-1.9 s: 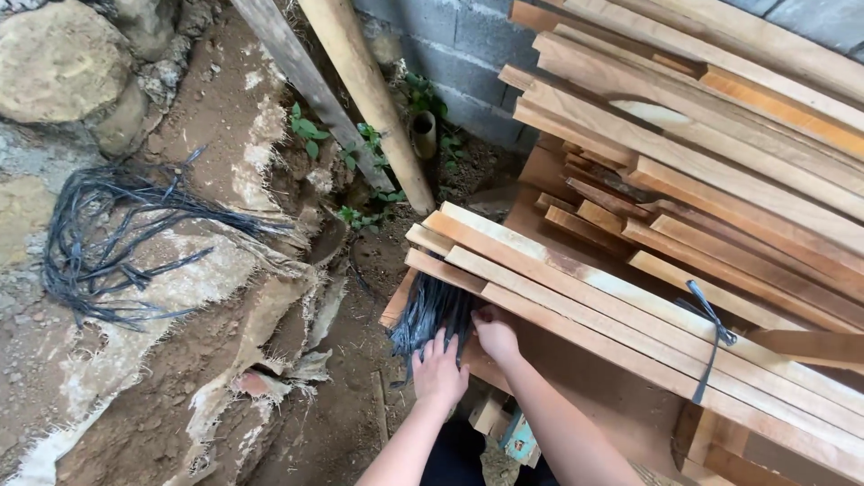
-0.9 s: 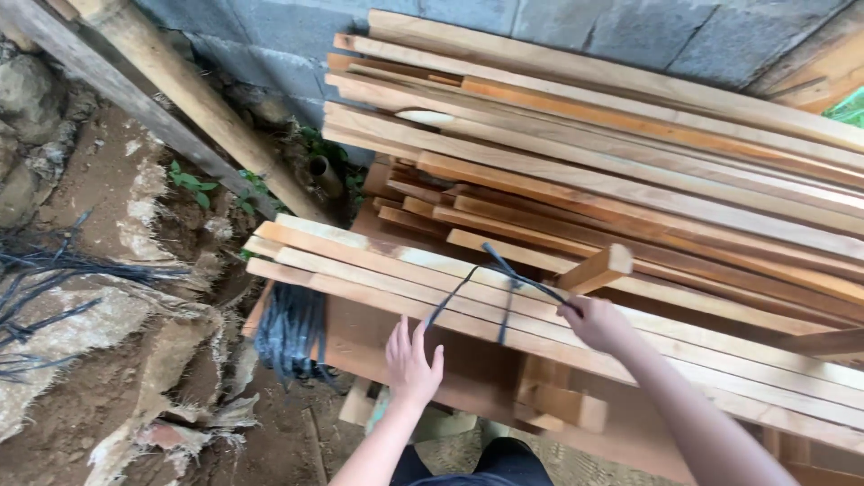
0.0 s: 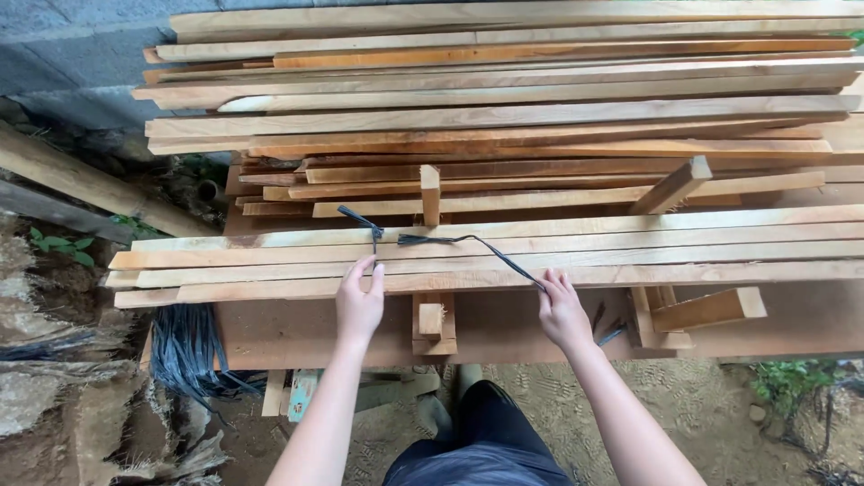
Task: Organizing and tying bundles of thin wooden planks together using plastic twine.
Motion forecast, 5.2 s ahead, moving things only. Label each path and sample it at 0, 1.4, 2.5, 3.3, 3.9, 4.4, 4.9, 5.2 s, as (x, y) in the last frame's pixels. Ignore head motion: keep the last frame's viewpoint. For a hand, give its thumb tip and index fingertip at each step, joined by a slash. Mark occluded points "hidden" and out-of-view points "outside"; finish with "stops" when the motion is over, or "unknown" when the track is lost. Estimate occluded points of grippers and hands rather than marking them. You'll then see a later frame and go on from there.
black plastic twine strand: (513, 265) (589, 226) (609, 234) (597, 257) (557, 294) (560, 293) (574, 235) (582, 199)
left hand: (379, 268)/(378, 259) (573, 238)/(549, 216) (556, 282)/(553, 222) (556, 279)/(556, 220) (556, 278)/(559, 218) (559, 278)/(561, 218) (549, 210)/(540, 211) (570, 209)/(542, 224)
right hand: (541, 295)/(535, 282) (588, 236)/(566, 260) (596, 237)/(574, 248) (598, 204)/(612, 212) (574, 337)/(578, 345) (560, 299)/(566, 307) (572, 272)/(562, 277) (572, 241)/(564, 246)

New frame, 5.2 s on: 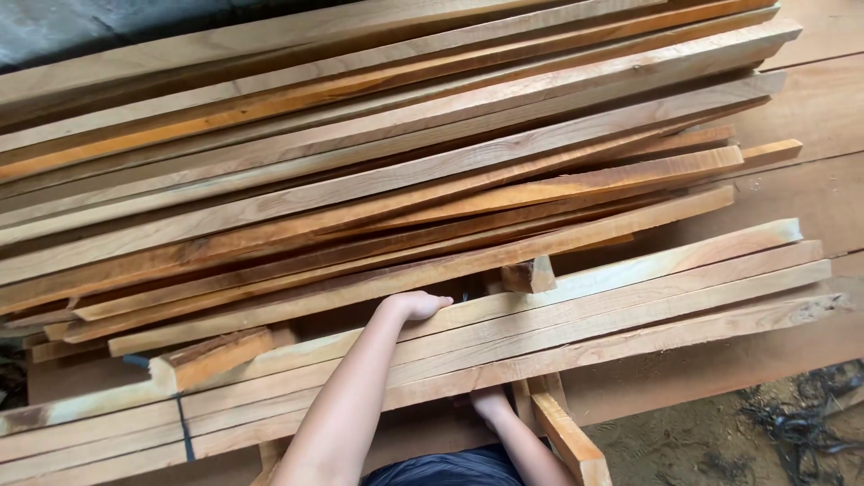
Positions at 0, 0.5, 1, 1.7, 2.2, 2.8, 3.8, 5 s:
black plastic twine strand: (464, 296) (454, 290) (448, 290) (440, 307) (452, 292) (435, 295) (450, 297) (439, 292)
left hand: (453, 305)/(430, 311) (457, 303)/(455, 312) (449, 302)/(446, 304) (444, 298)/(450, 302) (434, 300)/(443, 306) (451, 286)/(448, 303) (445, 307)/(446, 301) (436, 271)/(442, 281)
right hand: (448, 375)/(445, 371) (457, 389)/(457, 379) (462, 411)/(464, 416) (467, 407)/(464, 421) (443, 314)/(440, 298) (438, 315)/(432, 312) (457, 322)/(447, 303) (447, 309)/(440, 300)

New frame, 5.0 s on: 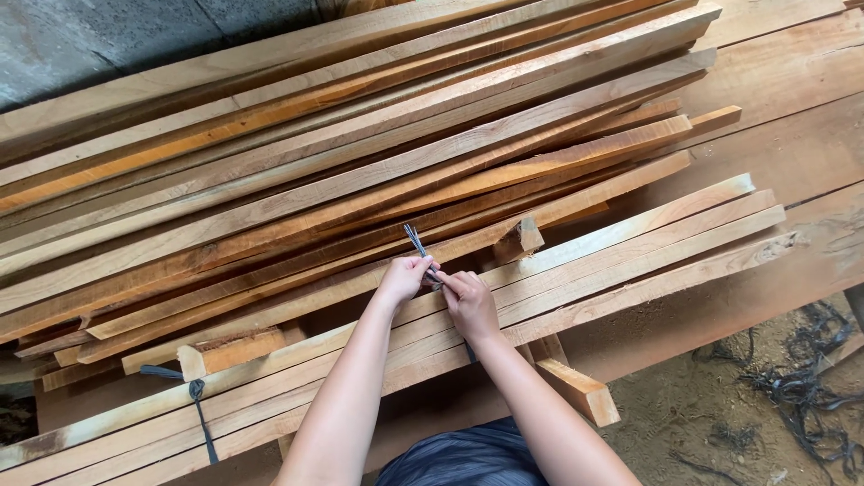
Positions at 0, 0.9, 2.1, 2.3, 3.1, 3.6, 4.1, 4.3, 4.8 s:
black plastic twine strand: (433, 275) (442, 283) (446, 296) (446, 296) (445, 300) (445, 294) (447, 292) (448, 295) (450, 300)
left hand: (429, 258)/(435, 268) (431, 275)/(429, 287) (452, 278)/(457, 290) (449, 272)/(455, 287) (441, 266)/(448, 282) (452, 284)/(448, 301) (448, 275)/(452, 287) stops
right hand: (442, 287)/(436, 280) (449, 278)/(453, 286) (443, 312)/(443, 315) (444, 310)/(442, 313) (446, 316)/(446, 321) (445, 315)/(445, 318) (445, 300)/(448, 313) (449, 306)/(450, 316) (452, 320)/(448, 324)

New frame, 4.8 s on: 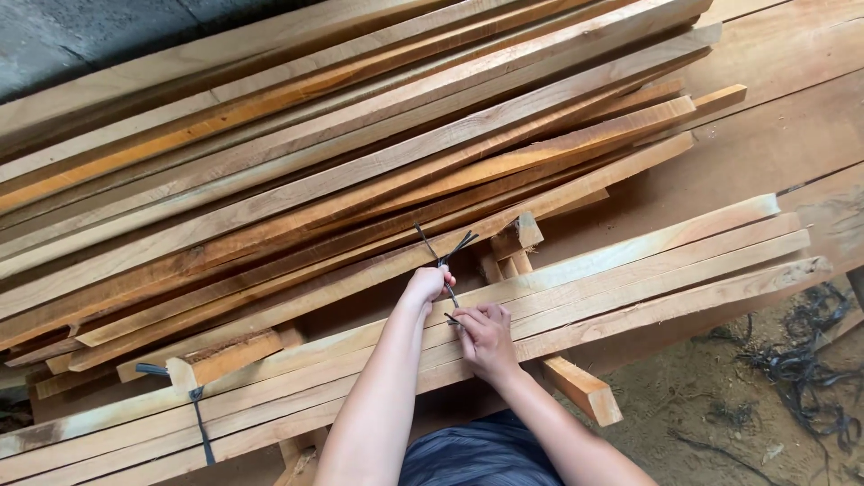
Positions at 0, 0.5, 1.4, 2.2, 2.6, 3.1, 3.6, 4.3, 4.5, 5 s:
black plastic twine strand: (452, 300) (459, 299) (452, 282) (464, 297) (462, 297) (459, 296) (459, 299) (457, 295) stops
left hand: (445, 268)/(453, 281) (441, 267)/(451, 279) (445, 265)/(458, 275) (445, 298)/(450, 290) (454, 291)/(456, 281) (452, 292)/(453, 289) (451, 291)/(452, 289) (458, 281)/(453, 286) stops
right hand: (456, 325)/(451, 329) (455, 286)/(446, 291) (447, 286)/(444, 288) (456, 287)/(452, 294) (455, 283)/(452, 297) (459, 293)/(452, 290) (463, 289)/(455, 290) (462, 292)/(455, 299) (458, 290)/(456, 296) (454, 296)/(457, 295)

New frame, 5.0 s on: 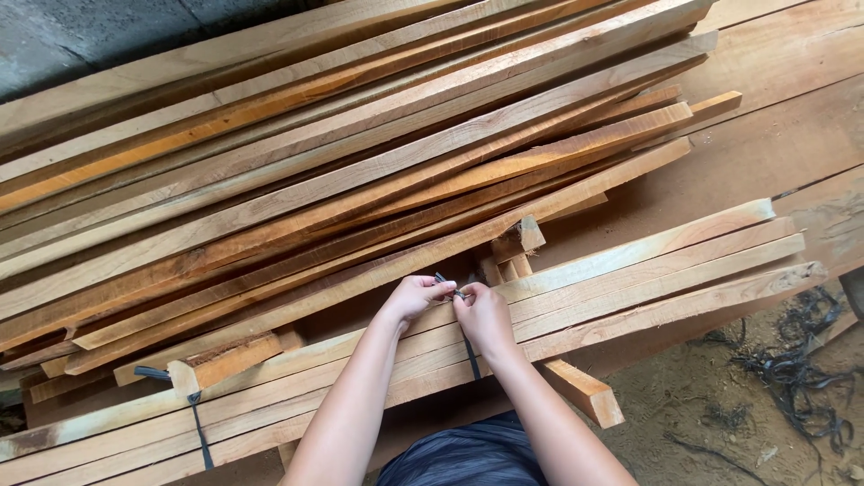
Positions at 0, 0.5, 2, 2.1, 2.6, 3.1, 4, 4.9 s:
left hand: (454, 286)/(452, 290) (454, 289)/(452, 290) (451, 268)/(455, 275) (448, 267)/(453, 273) (445, 263)/(451, 270) (448, 267)/(450, 266) (458, 302)/(456, 301) (465, 282)/(451, 296)
right hand: (454, 301)/(457, 300) (459, 298)/(462, 306) (448, 305)/(455, 317) (448, 305)/(455, 317) (448, 310)/(459, 322) (448, 280)/(453, 289) (445, 262)/(441, 278) (489, 362)/(482, 370)

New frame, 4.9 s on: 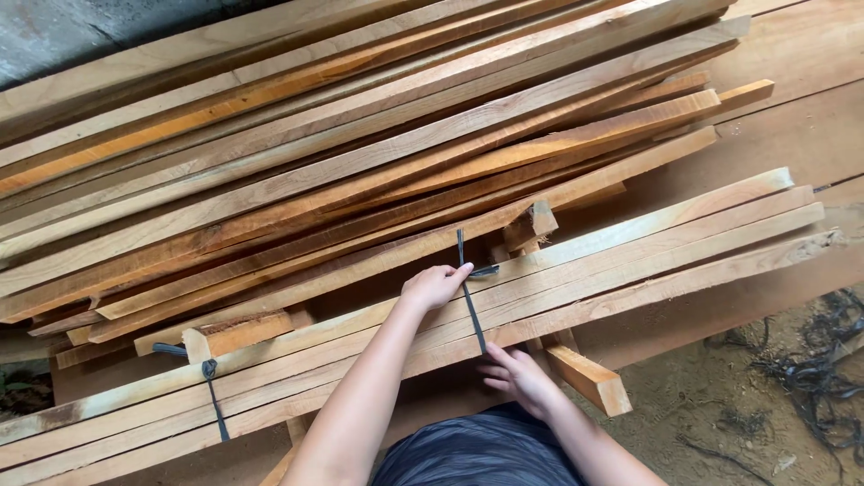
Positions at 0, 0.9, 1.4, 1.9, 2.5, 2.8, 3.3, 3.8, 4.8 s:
bundle of thin pale wooden planks: (387, 342) (391, 346) (383, 347) (382, 352) (376, 350) (379, 350) (378, 335) (365, 355) (365, 355)
left hand: (470, 265)/(457, 280) (469, 267)/(453, 291) (462, 327)/(430, 285) (444, 369)/(425, 319) (449, 370)/(436, 318) (447, 374)/(439, 321) (444, 368)/(439, 320) outside (167, 460)/(208, 429)
right hand: (492, 346)/(485, 356) (493, 330)/(483, 329) (473, 357)/(478, 372) (401, 303)/(427, 307) (374, 311)/(419, 314) (357, 333)/(409, 321) (375, 317)/(419, 308) (222, 424)/(215, 419) (154, 415)/(210, 367)

